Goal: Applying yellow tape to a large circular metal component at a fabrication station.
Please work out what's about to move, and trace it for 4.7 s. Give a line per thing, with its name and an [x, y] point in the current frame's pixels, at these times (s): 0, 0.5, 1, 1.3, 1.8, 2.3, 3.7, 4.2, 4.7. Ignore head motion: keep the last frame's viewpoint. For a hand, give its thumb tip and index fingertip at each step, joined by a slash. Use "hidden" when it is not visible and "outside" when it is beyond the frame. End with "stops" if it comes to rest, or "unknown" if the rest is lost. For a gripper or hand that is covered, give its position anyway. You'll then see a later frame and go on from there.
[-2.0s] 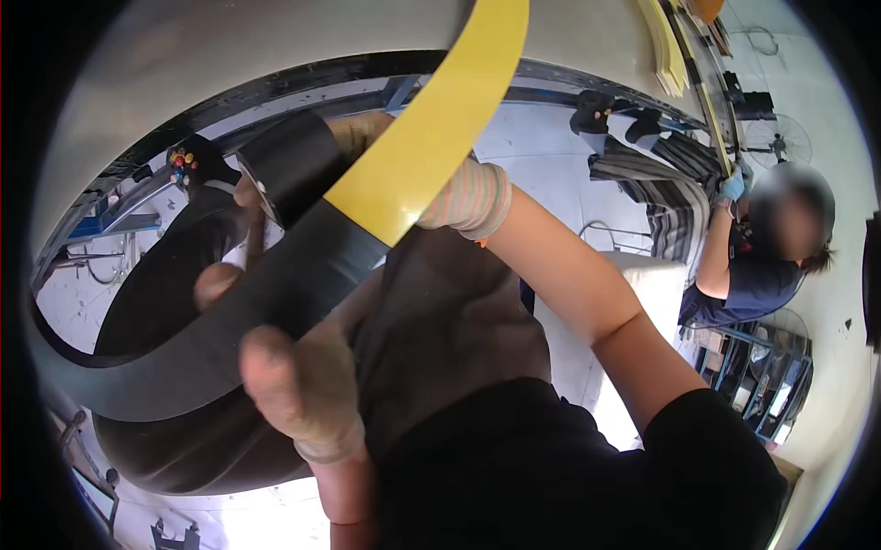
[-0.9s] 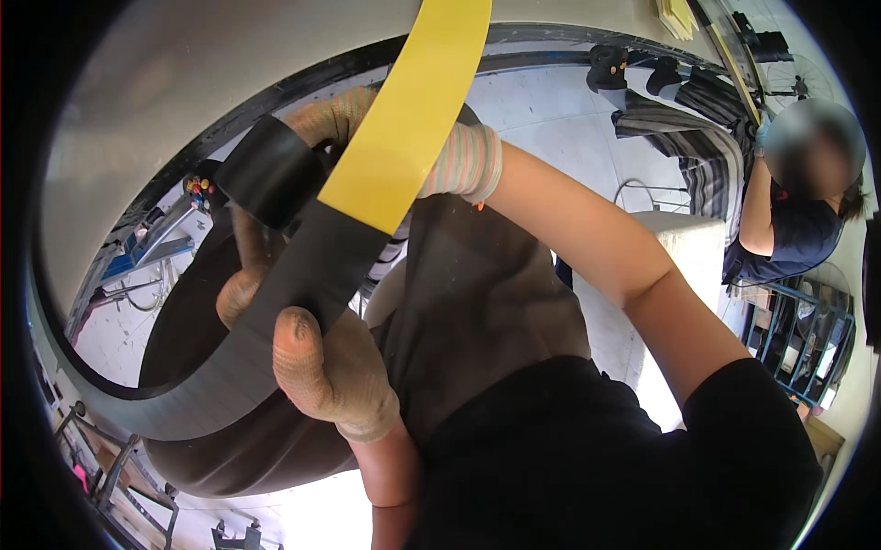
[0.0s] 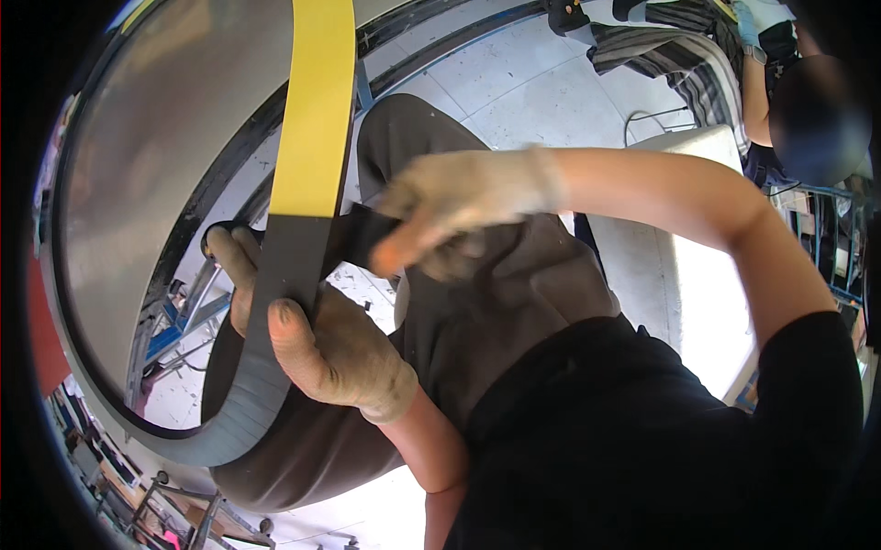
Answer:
large yellow ring partly wrapped in black tape: [293, 254] [291, 258] [378, 324] [302, 315] [278, 316] [284, 301] [316, 271] [310, 252] [309, 257]
roll of black tape: [372, 238] [225, 219] [314, 280] [256, 265] [205, 291] [276, 218] [259, 212] [415, 272] [257, 190]
left hand: [269, 315]/[244, 251] [258, 325]/[250, 277] [355, 372]/[331, 321] [275, 371]/[254, 302] [269, 345]/[239, 297] [268, 359]/[237, 301] [287, 311]/[268, 262] [272, 317]/[237, 260] [269, 327]/[247, 266]
right hand: [401, 268]/[401, 254] [394, 42]/[338, 136] [401, 133]/[371, 187] [395, 243]/[422, 273] [208, 288]/[244, 303] [300, 254]/[278, 248] [420, 127]/[369, 160] [417, 321]/[469, 331] [372, 157]/[336, 162]

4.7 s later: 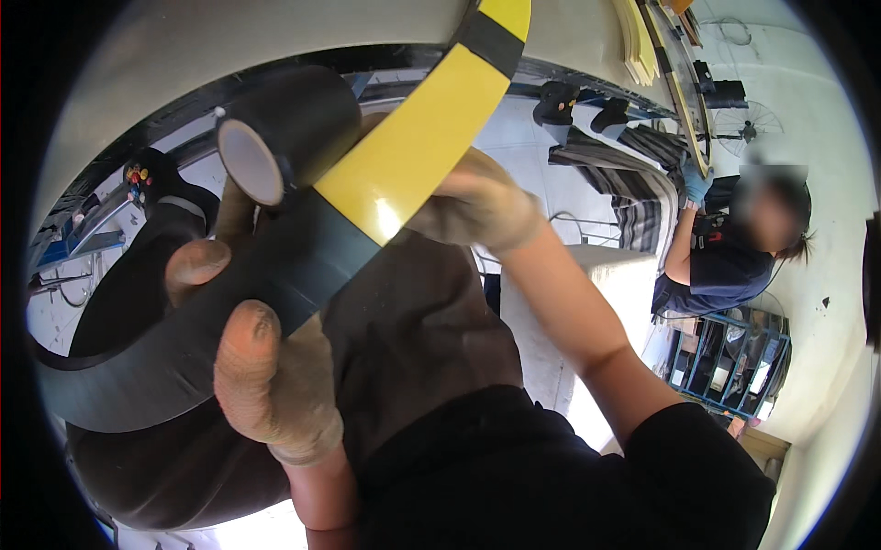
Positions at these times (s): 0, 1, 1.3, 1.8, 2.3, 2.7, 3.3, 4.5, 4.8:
large yellow ring partly wrapped in black tape: [310, 254] [323, 251] [319, 248] [334, 223] [339, 239] [242, 280] [273, 298] [301, 271] [242, 281]
roll of black tape: [286, 135] [282, 147] [276, 152] [426, 283] [295, 137] [214, 185] [254, 178] [261, 173] [206, 180]
left hand: [231, 329]/[211, 225] [244, 346]/[219, 232] [249, 320]/[232, 215] [257, 309]/[234, 187] [315, 283]/[274, 199] [216, 327]/[197, 237] [218, 365]/[179, 254] [251, 327]/[219, 231] [189, 324]/[185, 256]
right hand: [402, 172]/[340, 151] [337, 191]/[295, 152] [587, 203]/[462, 202] [439, 331]/[430, 318] [420, 173]/[368, 150] [408, 165]/[287, 206] [286, 261]/[271, 201] [330, 219]/[300, 188] [311, 225]/[280, 181]

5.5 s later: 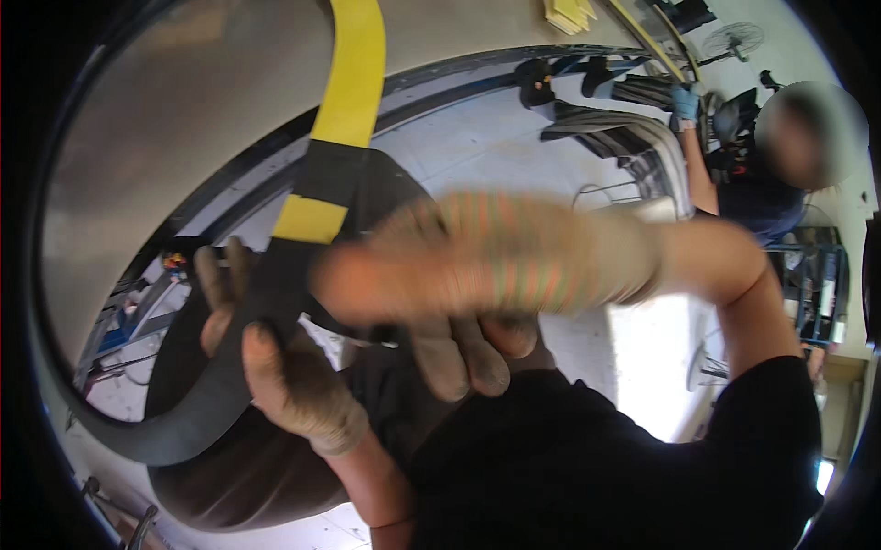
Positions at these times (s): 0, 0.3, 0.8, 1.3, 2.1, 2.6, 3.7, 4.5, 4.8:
large yellow ring partly wrapped in black tape: [282, 282] [281, 286] [280, 300] [250, 348] [208, 392] [278, 280] [283, 271] [227, 391] [274, 285]
roll of black tape: [351, 305] [251, 228] [226, 256] [329, 366] [216, 298] [257, 252] hidden [224, 291] [228, 279]
left hand: [242, 339]/[219, 284] [235, 341]/[226, 285] [289, 312]/[262, 272] [239, 382]/[206, 334] [233, 355]/[223, 304] [248, 373]/[212, 317] [269, 323]/[227, 281] [258, 336]/[229, 277] [270, 330]/[218, 288]
right hand: [414, 348]/[313, 272] [317, 271]/[295, 239] [397, 206]/[355, 253] [311, 391]/[351, 387] [317, 270]/[287, 276] [301, 278]/[284, 253] [302, 265]/[309, 262] [288, 336]/[300, 321] [297, 277]/[298, 257]

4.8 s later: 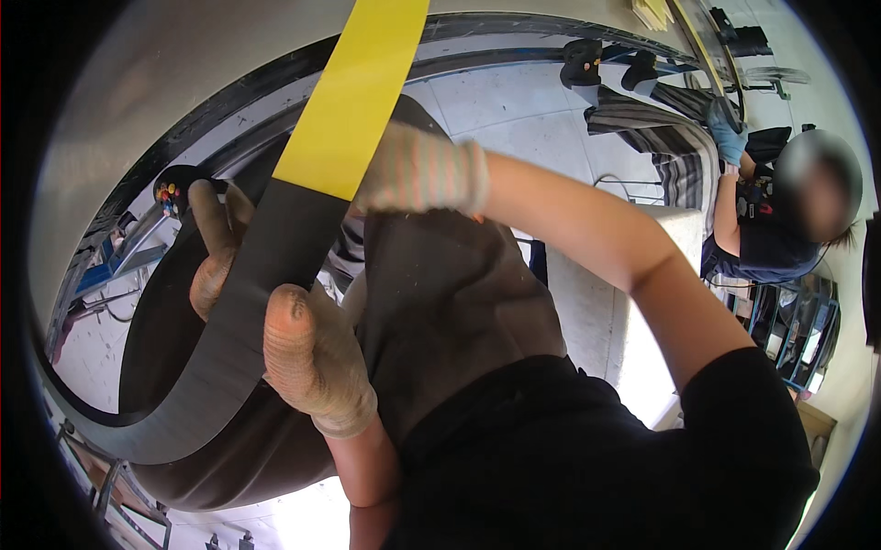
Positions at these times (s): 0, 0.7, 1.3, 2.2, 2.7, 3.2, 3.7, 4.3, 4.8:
large yellow ring partly wrapped in black tape: [289, 236] [272, 238] [286, 221] [407, 326] [295, 303] [320, 298] [331, 297] [357, 261] [353, 262]
roll of black tape: [229, 229] [242, 195] [228, 140] [354, 244] [277, 213] [432, 341] [295, 194] [460, 315] [320, 168]
left hand: [280, 301]/[211, 233] [253, 293]/[228, 224] [250, 316]/[205, 232] [386, 397]/[328, 328] [275, 365]/[231, 275] [270, 365]/[218, 274] [278, 364]/[267, 258] [326, 312]/[255, 242] [314, 316]/[281, 234]
right hand: [310, 225]/[311, 199] [252, 110]/[278, 147] [301, 160]/[245, 107] [488, 158]/[404, 181] [429, 215]/[353, 249] [459, 385]/[448, 370] [510, 192]/[458, 229] [482, 353]/[470, 354] [505, 214]/[450, 229]

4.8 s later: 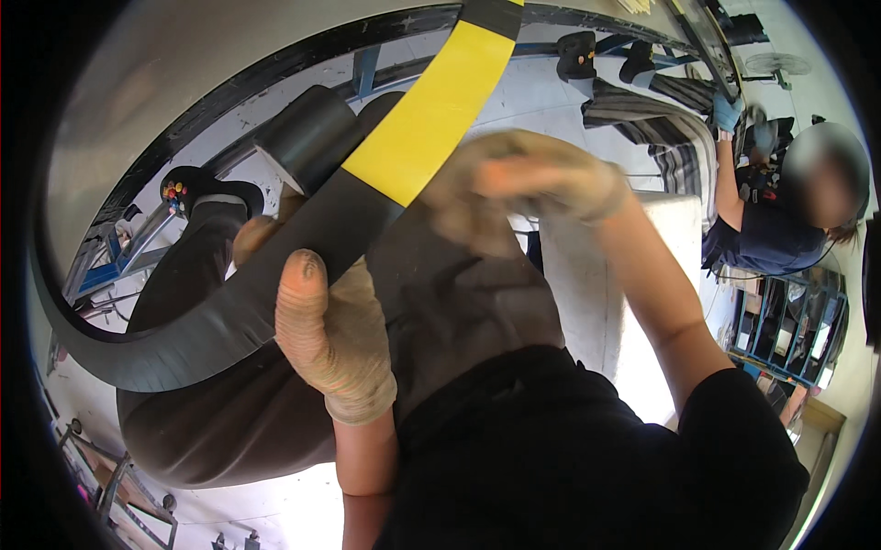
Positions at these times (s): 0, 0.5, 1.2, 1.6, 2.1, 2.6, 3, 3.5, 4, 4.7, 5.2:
large yellow ring partly wrapped in black tape: [337, 224] [348, 185] [358, 189] [278, 238] [292, 230] [231, 278] [307, 212] [314, 210] [309, 189] [330, 165] [177, 311]
roll of black tape: [308, 137] [501, 278] [315, 118] [233, 183] [273, 138] [251, 143] [363, 219] [266, 142] [422, 254] [288, 98] [183, 179]
left hand: [294, 268]/[274, 202] [311, 226]/[268, 164] [331, 217]/[295, 167] [228, 262]/[228, 195] [227, 287]/[213, 221] [299, 276]/[274, 206] [243, 266]/[225, 196] [294, 236]/[265, 175] [272, 213]/[248, 159] [314, 186]/[281, 151] [212, 282]/[212, 215]
right hand: [488, 181]/[437, 199] [628, 306]/[459, 293] [582, 121]/[481, 136] [406, 238]/[299, 175] [312, 162]/[293, 145] [245, 130]/[228, 176] [366, 248]/[363, 226] [537, 83]/[456, 126] [435, 294]/[432, 279] [542, 99]/[468, 153] [175, 155]/[186, 206]

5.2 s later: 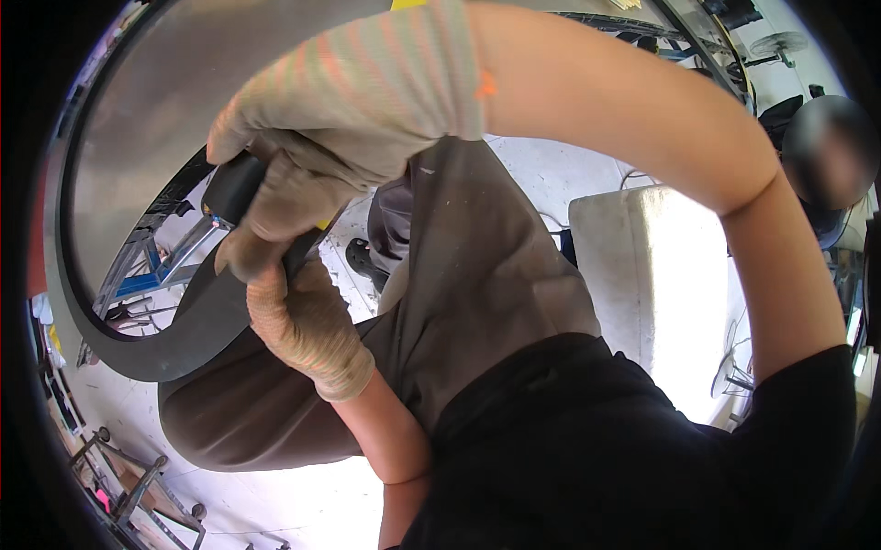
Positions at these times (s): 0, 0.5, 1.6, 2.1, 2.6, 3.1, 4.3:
large yellow ring partly wrapped in black tape: [227, 302] [294, 236] [309, 216] [308, 207] [265, 227] [286, 228] [296, 212]
roll of black tape: [234, 190] [288, 179] [299, 173] [275, 153] [368, 243] [244, 197] [258, 170]
left hand: [261, 275]/[258, 222] [256, 278]/[226, 228] [254, 265]/[237, 214] [286, 234]/[270, 210] [223, 280]/[214, 245] [247, 279]/[249, 243] [271, 251]/[256, 217]
right hand: [227, 169]/[237, 213] [335, 217]/[323, 195] [363, 223]/[348, 207] [403, 52]/[366, 97] [363, 282]/[392, 273] [403, 152]/[372, 173] [473, 108]/[409, 149]

